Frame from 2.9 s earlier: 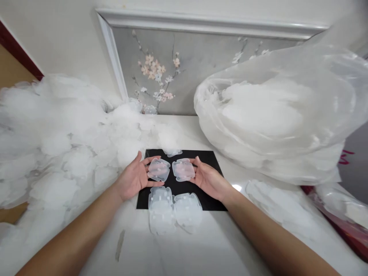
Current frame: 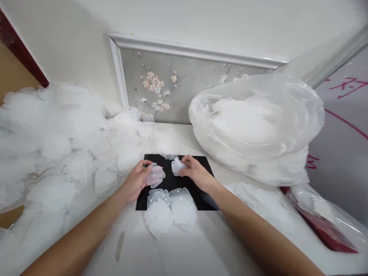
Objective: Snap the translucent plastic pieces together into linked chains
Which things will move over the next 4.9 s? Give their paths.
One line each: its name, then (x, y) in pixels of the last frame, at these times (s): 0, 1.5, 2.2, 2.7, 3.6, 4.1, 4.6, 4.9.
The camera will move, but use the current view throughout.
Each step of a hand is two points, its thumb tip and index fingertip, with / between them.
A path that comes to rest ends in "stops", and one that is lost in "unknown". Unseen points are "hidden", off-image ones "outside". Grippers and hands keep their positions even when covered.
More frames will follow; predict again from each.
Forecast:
translucent plastic piece: (155, 176) (155, 173) (155, 173) (157, 168) (162, 206) hidden hidden hidden
translucent plastic piece: (179, 166) (180, 168) (179, 168) (183, 175) (182, 199) hidden hidden hidden
translucent plastic piece: hidden hidden hidden hidden hidden (165, 154) (177, 168) (175, 168)
left hand: (154, 163)/(152, 166) (142, 155)/(157, 160) (150, 160)/(157, 160) (151, 175)/(155, 162) (162, 212)/(170, 209) (141, 166)/(139, 162) (149, 160)/(151, 167) (147, 159)/(157, 162)
right hand: (178, 172)/(183, 163) (189, 159)/(183, 161) (185, 169)/(184, 162) (185, 168)/(181, 162) (180, 199)/(176, 191) (161, 157)/(161, 150) (181, 161)/(182, 164) (181, 166)/(179, 158)

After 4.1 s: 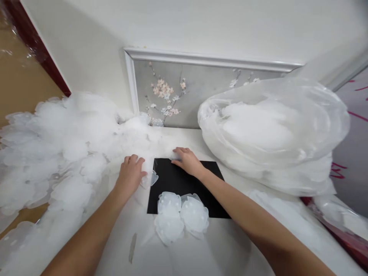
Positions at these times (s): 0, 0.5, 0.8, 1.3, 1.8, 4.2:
translucent plastic piece: (175, 157) (188, 171) (187, 171) (195, 175) (191, 175) hidden
left hand: (152, 168)/(151, 165) (161, 162)/(163, 170) (158, 161)/(168, 164) (155, 160)/(168, 164) (155, 159)/(167, 162) (158, 163)/(161, 165)
right hand: (172, 160)/(172, 153) (192, 164)/(193, 168) (192, 169)/(190, 162) (196, 164)/(192, 171) (198, 158)/(189, 164) (191, 171)/(190, 173)

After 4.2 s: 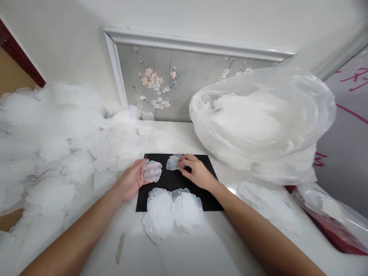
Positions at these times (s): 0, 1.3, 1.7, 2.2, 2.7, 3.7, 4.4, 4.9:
translucent plastic piece: (174, 163) (177, 168) (176, 164) (180, 166) (182, 170) hidden hidden hidden
translucent plastic piece: hidden (180, 158) (180, 158) (180, 158) (180, 158) hidden (182, 167) (181, 165)
left hand: (147, 161)/(149, 162) (150, 167)/(156, 150) (147, 179)/(163, 171) (150, 159)/(154, 164) (145, 154)/(159, 167) (136, 167)/(135, 167) (155, 167)/(155, 169) (147, 173)/(153, 156)
right hand: (181, 167)/(179, 169) (186, 172)/(180, 155) (180, 171)/(176, 170) (186, 157)/(180, 161) (185, 162)/(186, 167) unknown

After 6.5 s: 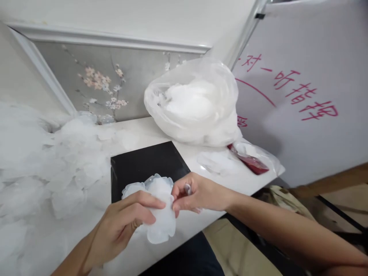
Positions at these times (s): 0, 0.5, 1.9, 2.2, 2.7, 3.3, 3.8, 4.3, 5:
translucent plastic piece: hidden hidden hidden hidden hidden (114, 170) (123, 171) (121, 171) (122, 177)
left hand: (144, 216)/(153, 230) (147, 216)/(151, 226) (126, 183)/(128, 178) (102, 173)/(104, 168) (95, 168)/(98, 171) (103, 163)/(103, 171) (111, 167)/(119, 166) (112, 168)/(114, 169) (110, 169)/(115, 163)
right hand: (171, 209)/(174, 207) outside (134, 162)/(136, 162) (133, 149)/(132, 150) (135, 154)/(133, 156) (146, 148)/(142, 156) (147, 146)/(142, 156) stops

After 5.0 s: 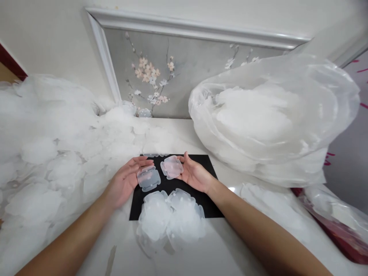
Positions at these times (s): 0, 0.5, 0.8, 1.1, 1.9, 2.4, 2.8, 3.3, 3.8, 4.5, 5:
translucent plastic piece: (148, 178) (147, 175) (147, 175) (146, 173) (146, 180) (143, 177) (156, 204) hidden hidden hidden hidden
translucent plastic piece: (171, 167) (170, 168) (170, 167) (170, 165) (169, 169) (169, 170) (177, 203) hidden hidden hidden hidden
translucent plastic piece: hidden hidden hidden hidden hidden hidden hidden (167, 150) (169, 168) (170, 168) (170, 164)
left hand: (140, 166)/(145, 159) (136, 179)/(145, 158) (134, 183)/(145, 160) (147, 178)/(149, 163) (144, 165)/(149, 162) (145, 166)/(145, 159) (162, 201)/(169, 195) (115, 173)/(121, 156) (141, 167)/(143, 170) (142, 163)/(145, 156) (147, 174)/(147, 160)
right hand: (184, 150)/(174, 159) (184, 149)/(170, 159) (178, 165)/(172, 155) (172, 171)/(169, 163) (180, 153)/(166, 160) (178, 159)/(171, 163) (175, 207)/(173, 192) (165, 151)/(165, 152) (175, 159)/(171, 159) (180, 153)/(171, 157) (172, 170)/(170, 165)

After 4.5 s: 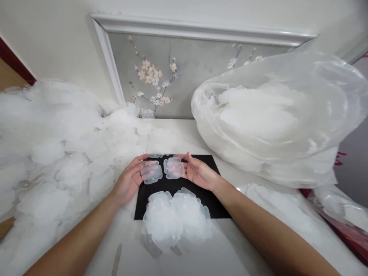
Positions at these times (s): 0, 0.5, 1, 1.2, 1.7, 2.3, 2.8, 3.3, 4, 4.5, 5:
translucent plastic piece: (151, 172) (149, 170) (153, 174) (153, 173) (164, 184) hidden hidden hidden hidden hidden hidden
translucent plastic piece: hidden hidden hidden hidden hidden (157, 152) (176, 170) (176, 167) (176, 165) (176, 165) (175, 161)
left hand: (146, 163)/(149, 156) (151, 174)/(150, 160) (144, 170)/(147, 172) (150, 170)/(149, 161) (144, 166)/(146, 155) (127, 162)/(127, 159) (121, 153)/(124, 149) (145, 158)/(148, 160) (152, 170)/(152, 160) (151, 173)/(154, 162) (151, 166)/(148, 171)
right hand: (184, 153)/(175, 157) (176, 170)/(174, 165) (181, 154)/(174, 158) (183, 153)/(175, 158) (168, 174)/(174, 170) (159, 157)/(156, 158) (174, 166)/(174, 160) (182, 158)/(181, 158) (189, 170)/(181, 153) (188, 175)/(179, 152) (181, 158)/(182, 162)

